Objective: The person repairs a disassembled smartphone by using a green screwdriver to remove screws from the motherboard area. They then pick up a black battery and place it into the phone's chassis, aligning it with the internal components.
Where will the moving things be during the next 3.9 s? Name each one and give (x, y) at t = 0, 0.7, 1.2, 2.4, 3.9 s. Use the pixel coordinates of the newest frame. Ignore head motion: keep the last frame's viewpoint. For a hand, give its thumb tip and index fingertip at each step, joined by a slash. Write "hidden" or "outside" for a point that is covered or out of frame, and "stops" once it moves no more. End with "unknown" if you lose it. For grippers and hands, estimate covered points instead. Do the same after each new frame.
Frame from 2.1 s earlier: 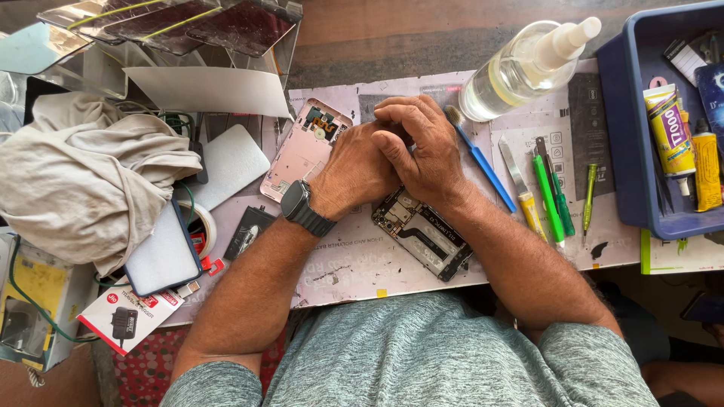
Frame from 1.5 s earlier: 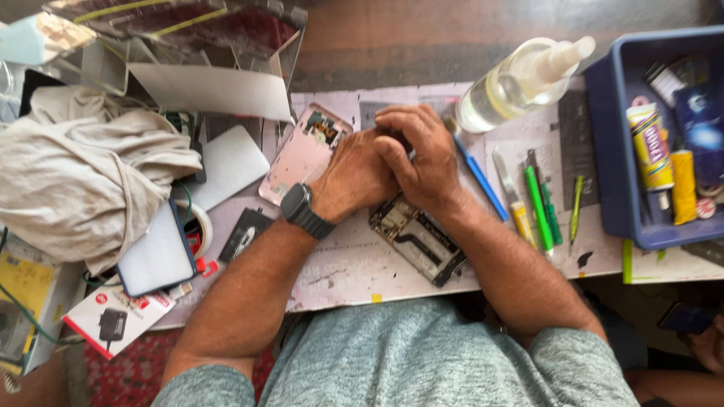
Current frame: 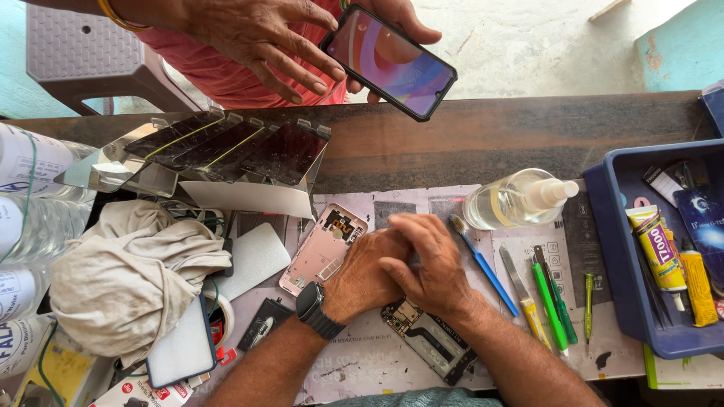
right hand: (381, 261)/(396, 218) (371, 290)/(385, 230) (369, 283)/(377, 229) (387, 315)/(431, 193) (431, 31)/outside

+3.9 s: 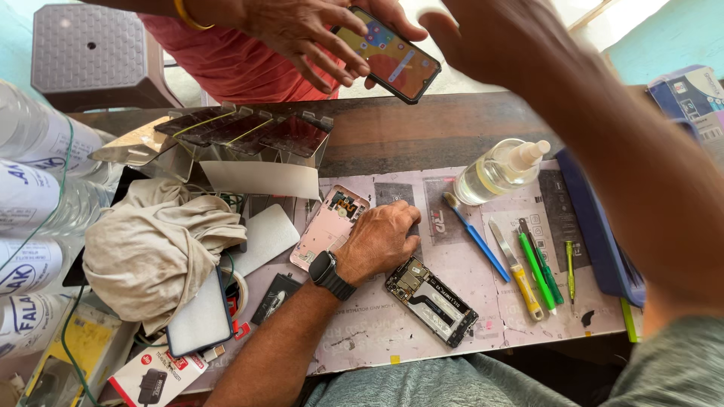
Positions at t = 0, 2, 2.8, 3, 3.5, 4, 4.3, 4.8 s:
right hand: (431, 28)/(440, 1) (433, 27)/(418, 23) (461, 99)/(461, 73) (436, 301)/(431, 297) (391, 265)/(402, 252) (403, 255)/(413, 237) (405, 258)/(412, 231) (405, 276)/(406, 251)

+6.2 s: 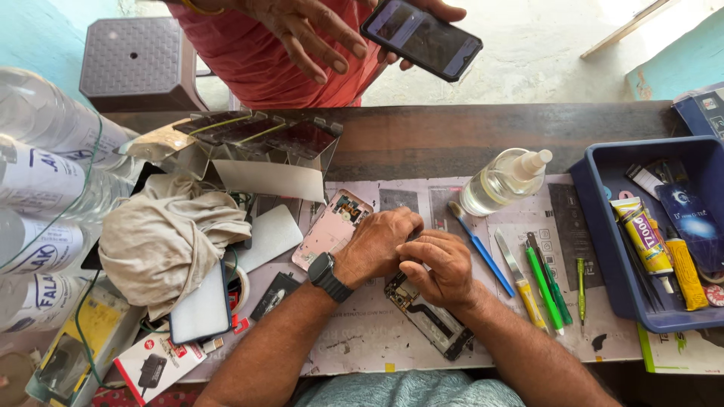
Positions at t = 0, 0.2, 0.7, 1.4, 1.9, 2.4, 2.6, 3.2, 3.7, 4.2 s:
right hand: (399, 264)/(402, 251) (397, 262)/(400, 249) (396, 265)/(399, 246) (411, 272)/(421, 216) (400, 257)/(403, 221) (400, 256)/(402, 229) (400, 256)/(401, 228) (401, 252)/(401, 228) (403, 245)/(403, 225) (403, 246)/(402, 226)

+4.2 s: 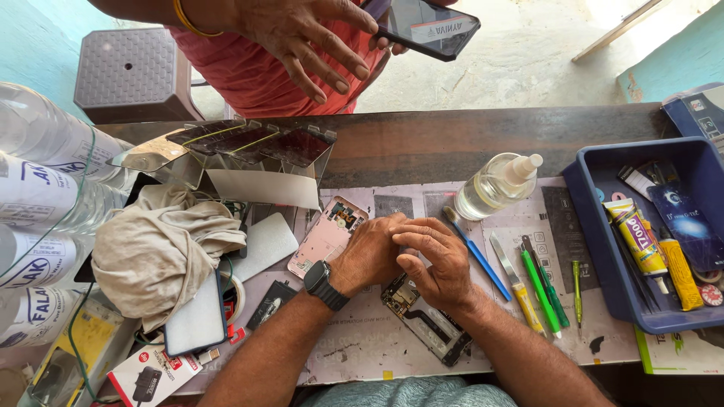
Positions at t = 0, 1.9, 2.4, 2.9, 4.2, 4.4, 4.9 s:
disassembled smartphone chassis: (427, 322) (427, 322) (427, 322) (427, 322) (413, 313) (417, 317) (409, 314)
left hand: (412, 248)/(402, 238) (345, 278)/(330, 298) (346, 279)/(331, 298) (336, 263)/(321, 282) (411, 377)/(405, 344) (415, 379)/(408, 349) (396, 318)/(396, 303)

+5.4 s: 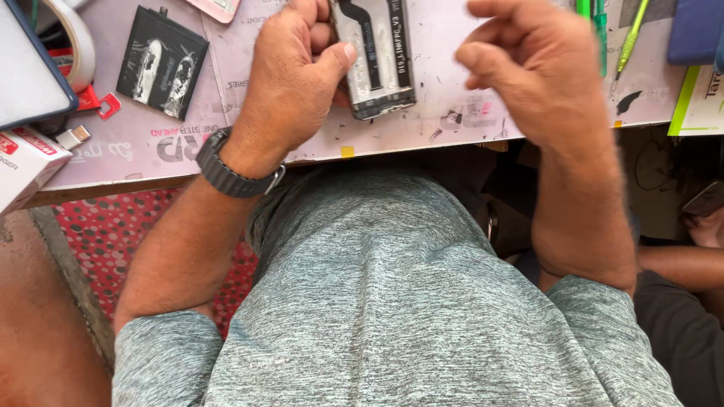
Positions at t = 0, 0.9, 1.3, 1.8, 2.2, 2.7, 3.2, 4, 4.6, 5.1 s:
disassembled smartphone chassis: (372, 43) (363, 20) (384, 19) (378, 40) stops
lime green precision screwdriver: (631, 40) (631, 40) (631, 40) (631, 40) (631, 40) outside outside outside outside outside
left hand: (348, 43)/(356, 23) (330, 25)/(320, 10) (336, 43)/(332, 17) (336, 56)/(324, 15) (354, 107)/outside (195, 58)/outside (181, 59)/(136, 32) (122, 44)/(58, 2) (277, 16)/outside outside
right hand: (467, 44)/(468, 16) (490, 10)/outside outside (397, 38)/(420, 21) (535, 9)/outside (617, 20)/(636, 4) outside outside outside outside

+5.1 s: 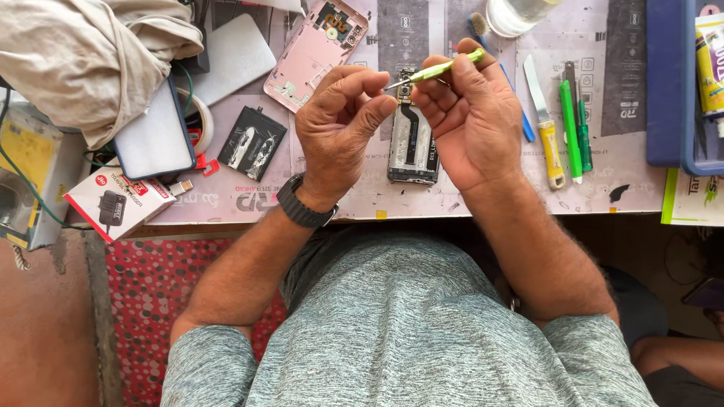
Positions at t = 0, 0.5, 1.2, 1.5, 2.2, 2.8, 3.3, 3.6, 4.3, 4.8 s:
lime green precision screwdriver: (439, 69) (437, 77) (481, 98) (479, 96) (471, 94) (472, 121) (456, 164) (459, 165) (466, 160) (452, 164)
left hand: (391, 106)/(383, 80) (395, 101)/(391, 85) (404, 114)/(399, 110) (404, 115)/(398, 109) (404, 113)/(398, 112) (381, 143)/(374, 120) (391, 181)/(394, 176) (390, 180)/(395, 175) stops
right hand: (471, 59)/(466, 47) (467, 69)/(460, 56) (486, 104)/(537, 62) (483, 103)/(534, 61) (469, 102)/(518, 57) (473, 127)/(516, 91) (461, 171)/(493, 143) (465, 173)/(499, 144) (471, 172)/(508, 142) (457, 175)/(489, 147)

